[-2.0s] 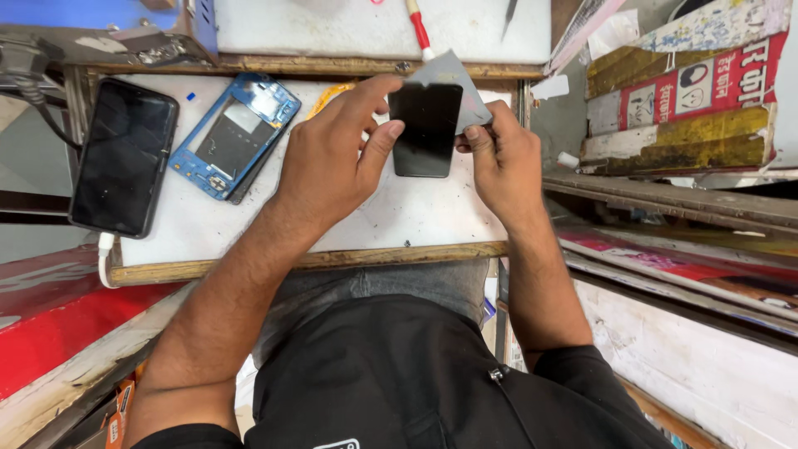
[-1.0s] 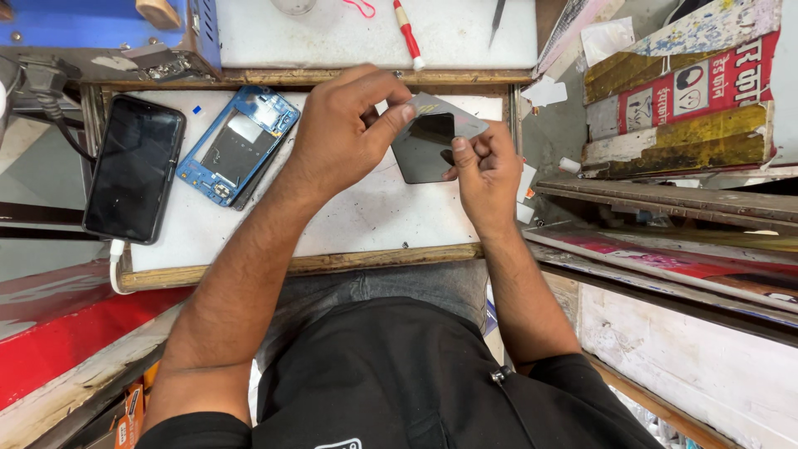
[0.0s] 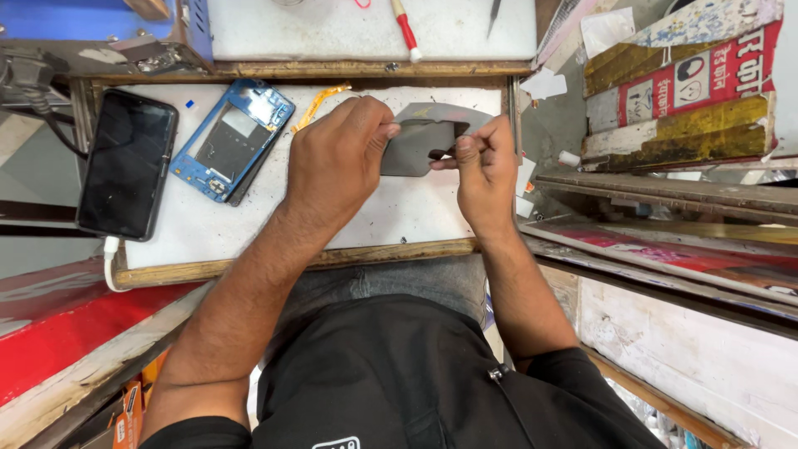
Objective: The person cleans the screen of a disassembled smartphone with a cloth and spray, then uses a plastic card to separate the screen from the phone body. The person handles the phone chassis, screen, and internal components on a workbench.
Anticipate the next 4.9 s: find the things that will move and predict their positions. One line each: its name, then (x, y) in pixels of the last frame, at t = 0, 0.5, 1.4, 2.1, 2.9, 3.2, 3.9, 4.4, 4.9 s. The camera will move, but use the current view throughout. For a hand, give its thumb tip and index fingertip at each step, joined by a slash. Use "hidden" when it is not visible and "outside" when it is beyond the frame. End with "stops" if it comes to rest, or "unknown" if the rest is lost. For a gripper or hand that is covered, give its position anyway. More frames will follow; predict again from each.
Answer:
grey plastic pry card: (439, 115) (421, 135) (412, 152) (403, 160) (259, 131) stops
phone screen with copper backing: (416, 150) (411, 158) (405, 163) (417, 257) (417, 257) (419, 253) (336, 158) (331, 158) (293, 161)
phone chassis with battery: (424, 141) (416, 126) (416, 137) (398, 115) (398, 115) (398, 115) (398, 115) (398, 115) (397, 123)
left hand: (394, 126)/(381, 123) (383, 145)/(376, 141) (366, 166)/(369, 160) (375, 176)/(370, 162) (269, 195)/(234, 171) (403, 246)/(397, 208) (309, 197)/(302, 167) (316, 210)/(312, 176) (296, 208)/(285, 180)
right hand: (463, 137)/(469, 142) (462, 131)/(463, 145) (449, 164)/(448, 167) (423, 164)/(428, 132) (429, 164)/(434, 132) (427, 164)/(432, 131) (430, 160)/(436, 132) (434, 160)/(433, 142) (426, 136)/(447, 84)

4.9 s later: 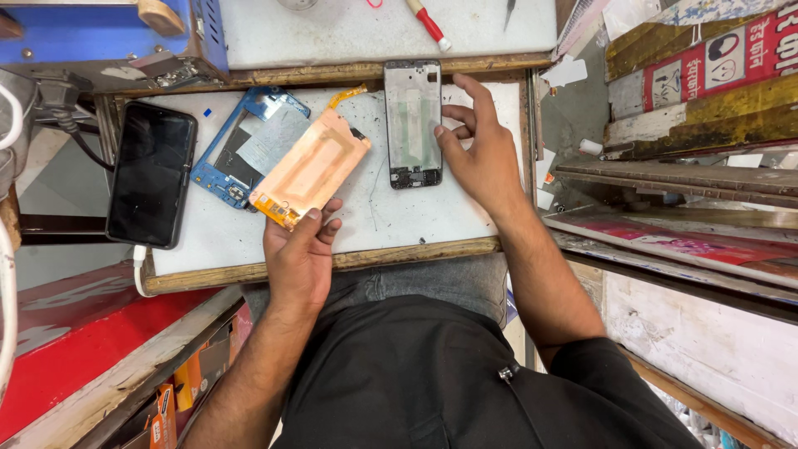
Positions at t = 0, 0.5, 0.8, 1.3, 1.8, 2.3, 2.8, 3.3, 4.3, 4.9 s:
phone chassis with battery: (413, 123) (417, 119) (417, 136) (454, 126) (463, 125) (458, 132) (447, 142) (432, 109) (411, 131) (390, 118)
left hand: (314, 211)/(302, 184) (278, 243)/(238, 208) (376, 215)/(353, 174) (425, 194)/(424, 158) (438, 227)/(444, 205) (432, 190)/(433, 172) (400, 130)/(402, 134) (423, 187)/(426, 173) (408, 190)/(396, 146) (406, 181)/(381, 129)
right hand: (442, 134)/(462, 80) (443, 131)/(466, 80) (441, 140)/(458, 83) (484, 115)/(449, 77) (525, 96)/(452, 80) (517, 99)/(436, 85) (484, 109)/(445, 68) (455, 116)/(442, 79) (473, 113)/(481, 73) (420, 156)/(415, 150)

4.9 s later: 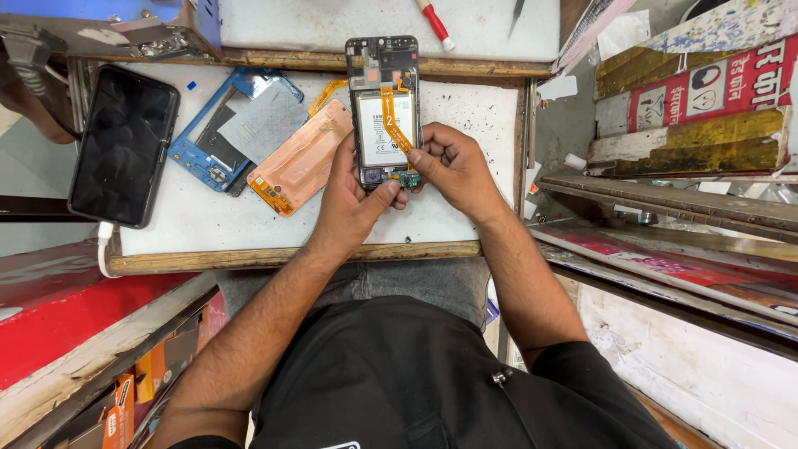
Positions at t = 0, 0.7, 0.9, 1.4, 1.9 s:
right hand: (411, 154)/(406, 147) (411, 174)/(400, 134) (410, 179)/(400, 136) (409, 173)/(401, 141) (415, 170)/(403, 136)

